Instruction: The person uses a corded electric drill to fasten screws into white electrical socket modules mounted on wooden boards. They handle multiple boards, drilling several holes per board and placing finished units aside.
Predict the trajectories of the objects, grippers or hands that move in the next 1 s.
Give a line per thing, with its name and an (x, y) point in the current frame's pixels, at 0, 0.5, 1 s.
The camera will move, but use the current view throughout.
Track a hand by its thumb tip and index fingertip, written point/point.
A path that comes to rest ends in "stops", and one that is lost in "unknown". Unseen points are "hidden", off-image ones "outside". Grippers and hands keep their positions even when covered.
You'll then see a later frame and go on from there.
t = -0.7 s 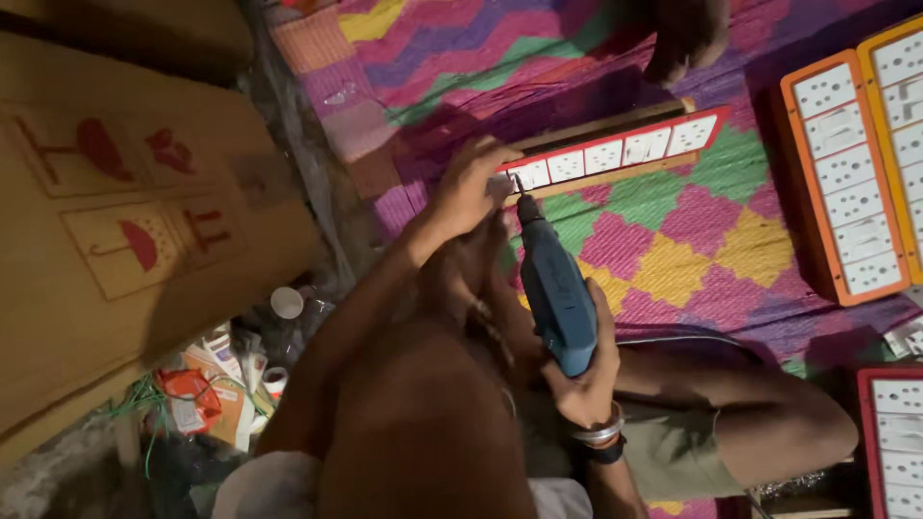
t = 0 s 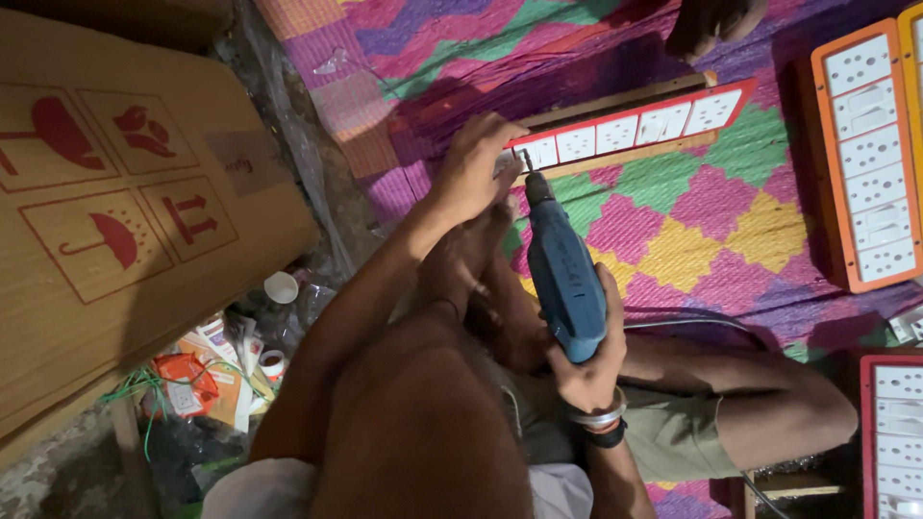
right hand: (551, 340)/(603, 270) (553, 350)/(596, 275) (543, 348)/(583, 275)

